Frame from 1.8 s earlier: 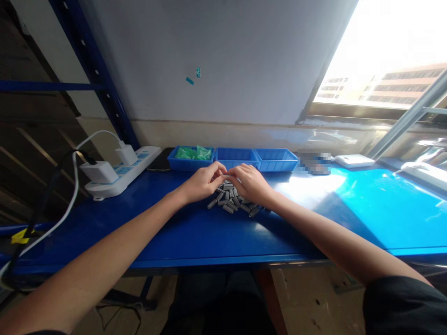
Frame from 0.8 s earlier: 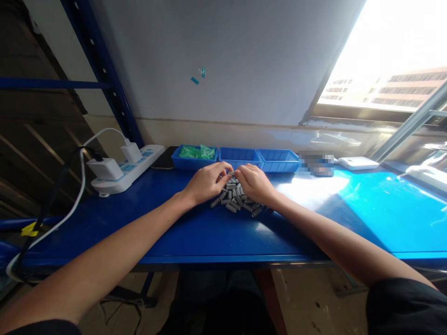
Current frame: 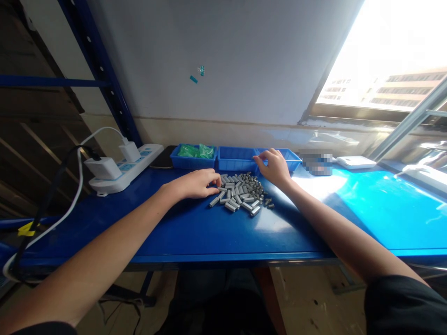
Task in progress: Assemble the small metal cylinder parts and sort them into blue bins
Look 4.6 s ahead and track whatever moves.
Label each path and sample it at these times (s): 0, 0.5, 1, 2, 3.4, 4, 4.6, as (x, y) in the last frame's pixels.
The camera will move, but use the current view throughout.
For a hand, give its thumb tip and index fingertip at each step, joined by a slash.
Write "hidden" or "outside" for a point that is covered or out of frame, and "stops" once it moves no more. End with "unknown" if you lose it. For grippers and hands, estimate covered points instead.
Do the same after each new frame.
small metal cylinder: hidden (226, 175) (231, 174) (231, 175) (232, 173) (239, 165) hidden
left hand: (220, 191)/(219, 189) (224, 172)/(220, 182) (230, 182)/(233, 174) (233, 180)/(232, 175) (232, 177)/(232, 172) (225, 178)/(225, 180) (224, 176)/(225, 178)
right hand: (255, 156)/(258, 160) (231, 180)/(230, 172) (232, 178)/(239, 187) (236, 173)/(236, 178) (236, 173)/(236, 178) (243, 165)/(242, 168) (254, 156)/(255, 163)

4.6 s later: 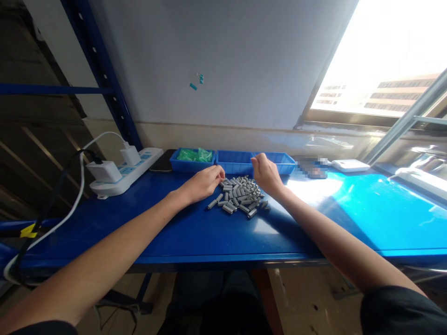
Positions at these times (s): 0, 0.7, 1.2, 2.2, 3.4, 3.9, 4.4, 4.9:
left hand: (222, 179)/(222, 182) (226, 175)/(228, 178) (226, 177)/(225, 181) (225, 175)/(222, 185) (222, 190)/(225, 191) (221, 183)/(219, 185) (226, 177)/(222, 186) (227, 179)/(225, 182)
right hand: (251, 160)/(252, 166) (230, 179)/(232, 181) (230, 180)/(231, 172) (231, 180)/(230, 175) (256, 158)/(258, 162) (259, 165)/(258, 170) (229, 182)/(228, 181) (231, 179)/(232, 179)

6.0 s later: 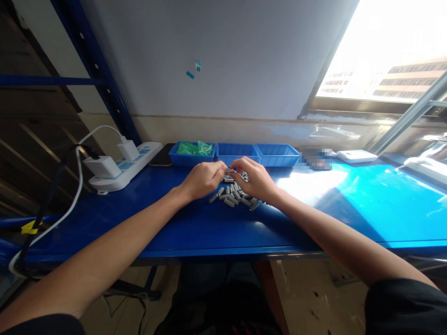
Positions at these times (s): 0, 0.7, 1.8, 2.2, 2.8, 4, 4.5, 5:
left hand: (225, 168)/(224, 177) (225, 167)/(225, 176) (224, 178)/(224, 178) (231, 176)/(229, 175) (226, 170)/(224, 175) (231, 175)/(230, 169) (227, 171)/(226, 178) (226, 172)/(227, 182)
right hand: (232, 174)/(230, 168) (232, 173)/(230, 169) (242, 165)/(242, 165) (229, 179)/(229, 177) (229, 177)/(230, 170) (234, 168)/(235, 177) (230, 174)/(230, 174) (231, 176)/(231, 172)

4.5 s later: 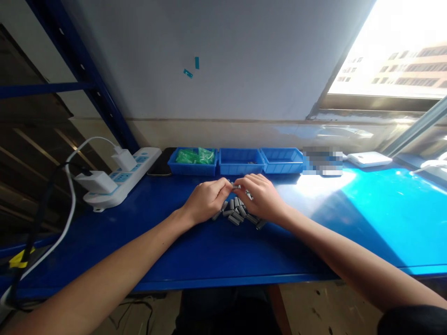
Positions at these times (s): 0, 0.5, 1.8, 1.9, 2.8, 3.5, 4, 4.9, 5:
small metal cylinder: (235, 186) (236, 184) (233, 189) (236, 188) (235, 187) (255, 164) hidden hidden hidden
left hand: (231, 187)/(230, 192) (231, 187)/(231, 196) (234, 193)/(233, 189) (233, 190)/(233, 192) (233, 187)/(234, 193) (229, 193)/(227, 192) (233, 183)/(231, 183) (234, 189)/(234, 191) (235, 192)/(235, 186)
right hand: (235, 190)/(235, 189) (236, 192)/(236, 186) (237, 190)/(239, 194) (235, 193)/(236, 188) (237, 188)/(237, 186) (254, 166)/(256, 162) (235, 192)/(236, 184) (237, 190)/(238, 191) (238, 190)/(241, 195)

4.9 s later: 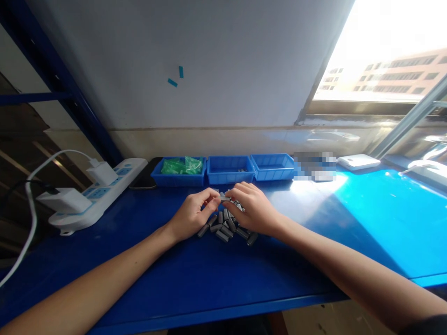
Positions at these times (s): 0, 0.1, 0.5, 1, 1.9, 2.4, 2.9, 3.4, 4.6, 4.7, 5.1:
left hand: (222, 201)/(222, 203) (223, 205)/(223, 197) (219, 202)/(216, 213) (224, 206)/(221, 211) (221, 203)/(221, 205) (223, 207)/(221, 199) (218, 201)/(217, 212) (219, 203)/(219, 210) (223, 208)/(221, 197) (223, 208)/(222, 201) (218, 199)/(221, 204)

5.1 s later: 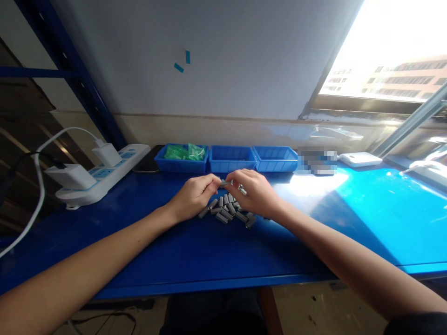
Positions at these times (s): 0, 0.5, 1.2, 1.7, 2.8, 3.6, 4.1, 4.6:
small metal cylinder: hidden hidden (211, 186) (223, 185) (223, 186) (222, 185) (223, 185) (224, 188)
left hand: (219, 182)/(222, 188) (217, 189)/(219, 187) (211, 186)/(213, 185) (220, 185)/(220, 183) (223, 188)/(222, 186) (223, 187)/(222, 186) (222, 187)/(222, 183) (219, 186)/(217, 195)
right hand: (227, 184)/(227, 184) (254, 158)/(257, 158) (232, 185)/(232, 185) (225, 186)/(224, 187) (227, 184)/(228, 191) (226, 184)/(229, 192) (227, 184)/(226, 188) (223, 192)/(223, 191)

